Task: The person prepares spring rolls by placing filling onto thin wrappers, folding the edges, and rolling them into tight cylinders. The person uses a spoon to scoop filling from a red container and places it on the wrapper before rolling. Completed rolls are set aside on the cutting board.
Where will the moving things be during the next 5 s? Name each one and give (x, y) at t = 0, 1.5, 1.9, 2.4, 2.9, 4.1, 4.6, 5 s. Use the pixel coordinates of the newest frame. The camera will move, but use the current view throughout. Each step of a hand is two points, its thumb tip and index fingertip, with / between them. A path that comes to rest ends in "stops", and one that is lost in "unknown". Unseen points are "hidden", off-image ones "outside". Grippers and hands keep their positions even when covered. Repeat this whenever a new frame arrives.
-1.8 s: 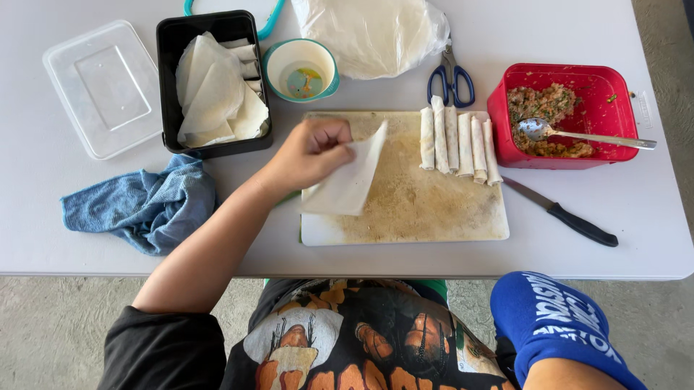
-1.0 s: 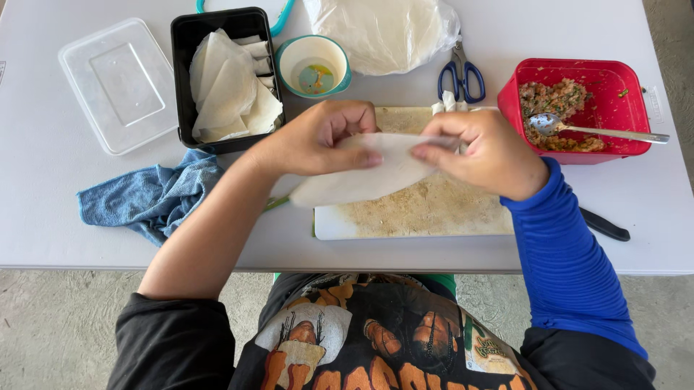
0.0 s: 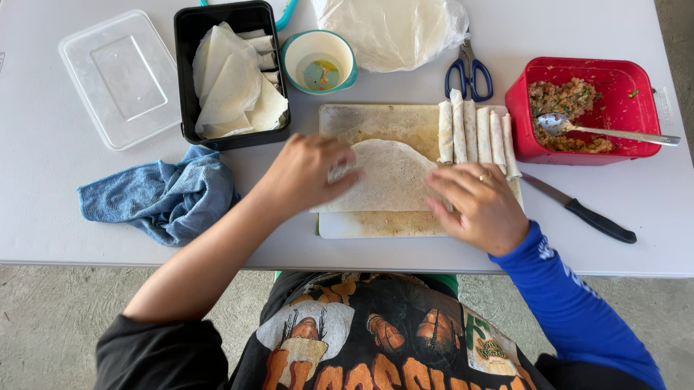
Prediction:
half-round spring roll wrapper: (382, 177) (433, 168) stops
metal spoon: (604, 131) (604, 131) (604, 131) (604, 131) (604, 131) (616, 128) (636, 113) (614, 132)
bunch of finished spring rolls: (477, 134) (487, 134) (493, 122) (488, 117) (499, 125) (501, 133) stops
left hand: (356, 177)/(345, 165) (453, 109)/(445, 114) (478, 101)/(452, 104) (466, 98)/(451, 87) (515, 94)/(500, 85) (538, 184)/(550, 138) (557, 189)/(564, 135) (556, 189)/(556, 137)
right hand: (429, 202)/(428, 179) (511, 141)/(512, 145) (448, 158)/(478, 140) (447, 143)/(476, 124) (496, 142)/(524, 120) (653, 119)/(667, 117) (669, 122)/(665, 133) (638, 133)/(638, 144)

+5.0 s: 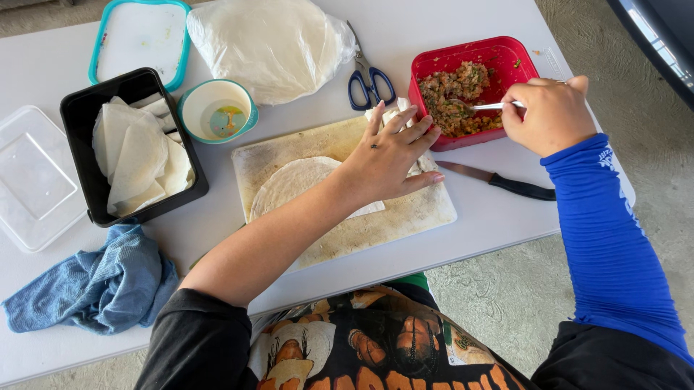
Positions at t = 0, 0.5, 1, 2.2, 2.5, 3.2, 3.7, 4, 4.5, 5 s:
metal spoon: (494, 106) (511, 94) (484, 98) (492, 107) (501, 98) (346, 191) (338, 193) (346, 204) (480, 117) (439, 127)
portion of meat filling: hidden (466, 87) (447, 103) (451, 114) (461, 99) (314, 200) stops
left hand: (442, 178)/(432, 130) (366, 122)/(388, 91) (296, 235)/(301, 203) (319, 226)/(325, 197) (317, 226)/(323, 196) (264, 208)/(275, 181) (263, 210)/(275, 183) (268, 212)/(277, 186) (315, 227)/(300, 188) (312, 224)/(305, 195)
right hand: (506, 105)/(511, 114) (532, 93)/(533, 99) (515, 97)/(520, 103) (512, 106)/(515, 117) (530, 91)/(528, 105) (369, 186)/(372, 185) (374, 200)/(366, 191) (379, 209)/(371, 202) (511, 128)/(509, 129) (322, 224)/(307, 180)

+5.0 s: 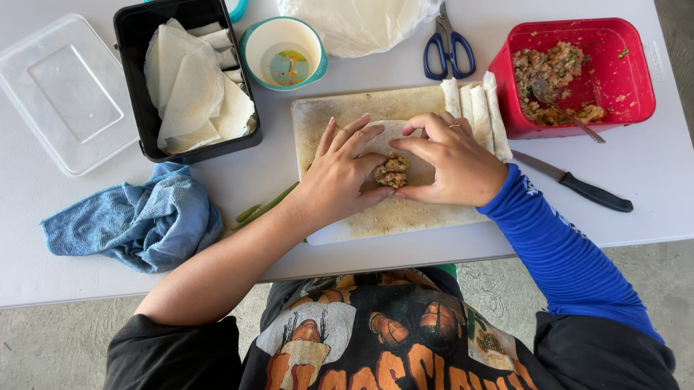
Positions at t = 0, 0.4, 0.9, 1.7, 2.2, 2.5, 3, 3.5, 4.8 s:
left hand: (389, 196)/(384, 163) (380, 188)/(373, 176) (380, 191)/(378, 178) (377, 189)/(374, 177) (377, 192)/(373, 178) (377, 191)/(373, 178) (377, 191)/(373, 178) (386, 194)/(380, 172) (389, 183)/(383, 177)
right hand: (401, 198)/(394, 147) (400, 189)/(402, 169) (397, 187)/(393, 176) (401, 185)/(406, 174) (404, 192)/(405, 174) (405, 190)/(409, 174) (404, 187)/(407, 170) (406, 183)/(407, 167) (564, 91)/(579, 88)

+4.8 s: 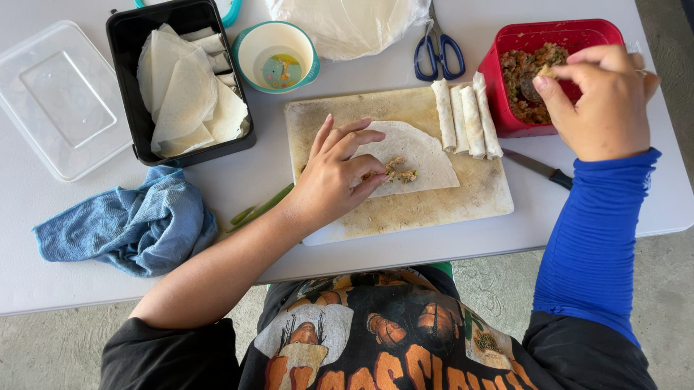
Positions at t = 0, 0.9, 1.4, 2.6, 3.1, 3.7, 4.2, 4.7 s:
portion of meat filling: (397, 171) (381, 176) (388, 179) (385, 179) (380, 181) (367, 181) (367, 183) (388, 182)
left hand: (382, 182)/(376, 176) (371, 192)/(364, 178) (370, 186)/(364, 181) (377, 195)/(377, 174) (370, 195)/(369, 175) (357, 199)/(354, 180) (357, 190)/(349, 189) (369, 192)/(365, 183)
right hand: (551, 90)/(565, 87) (383, 190)/(387, 172) (385, 196)/(382, 172) (401, 200)/(406, 170) (384, 197)/(385, 175) (375, 196)/(374, 179) (378, 189)/(377, 181) (383, 198)/(381, 180)

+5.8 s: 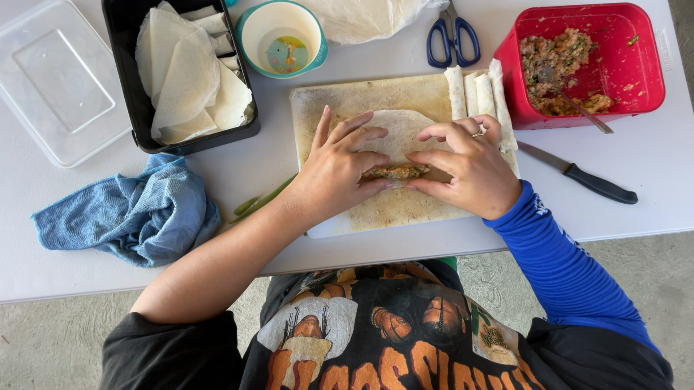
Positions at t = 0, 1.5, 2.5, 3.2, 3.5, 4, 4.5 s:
half-round spring roll wrapper: (397, 146) (397, 146) (397, 146) (361, 156) (351, 160) (352, 158) (344, 157)
portion of meat filling: (397, 171) (396, 175) (371, 177) stops
left hand: (387, 187)/(383, 171) (372, 191)/(364, 181) (326, 166)/(327, 140) (324, 168)/(333, 137) (324, 170)/(332, 137) (333, 176)/(324, 143) (332, 178)/(325, 137)
right hand: (412, 190)/(414, 164) (418, 186)/(422, 163) (465, 176)/(480, 156) (444, 167)/(457, 143) (411, 180)/(412, 164) (400, 187)/(396, 166) (393, 192)/(390, 160)

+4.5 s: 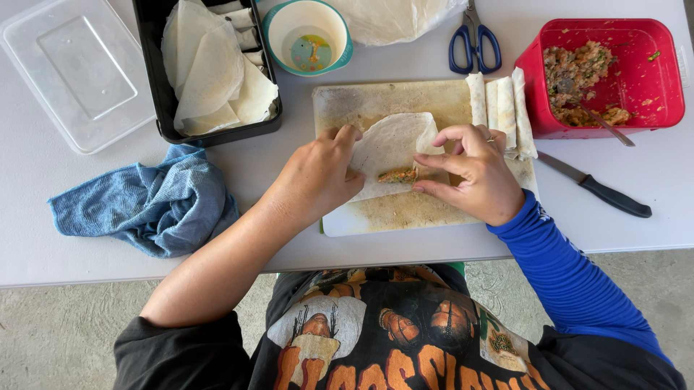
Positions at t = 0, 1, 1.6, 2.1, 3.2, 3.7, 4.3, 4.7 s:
half-round spring roll wrapper: (390, 155) (402, 152) (409, 149) (411, 149) (413, 151) (415, 150) (416, 146) (417, 159)
left hand: (358, 177)/(353, 136) (375, 174)/(376, 154) (401, 184)/(397, 169) (405, 184)/(404, 168) (400, 191)/(401, 173) (410, 192)/(412, 181) (413, 188)/(413, 175) (408, 194)/(406, 187)
right hand: (417, 194)/(416, 162) (411, 182)/(419, 182) (420, 167)/(427, 164) (421, 170)/(428, 169) (424, 190)/(421, 169) (449, 190)/(447, 185) (444, 182)/(442, 173) (431, 197)/(429, 184)

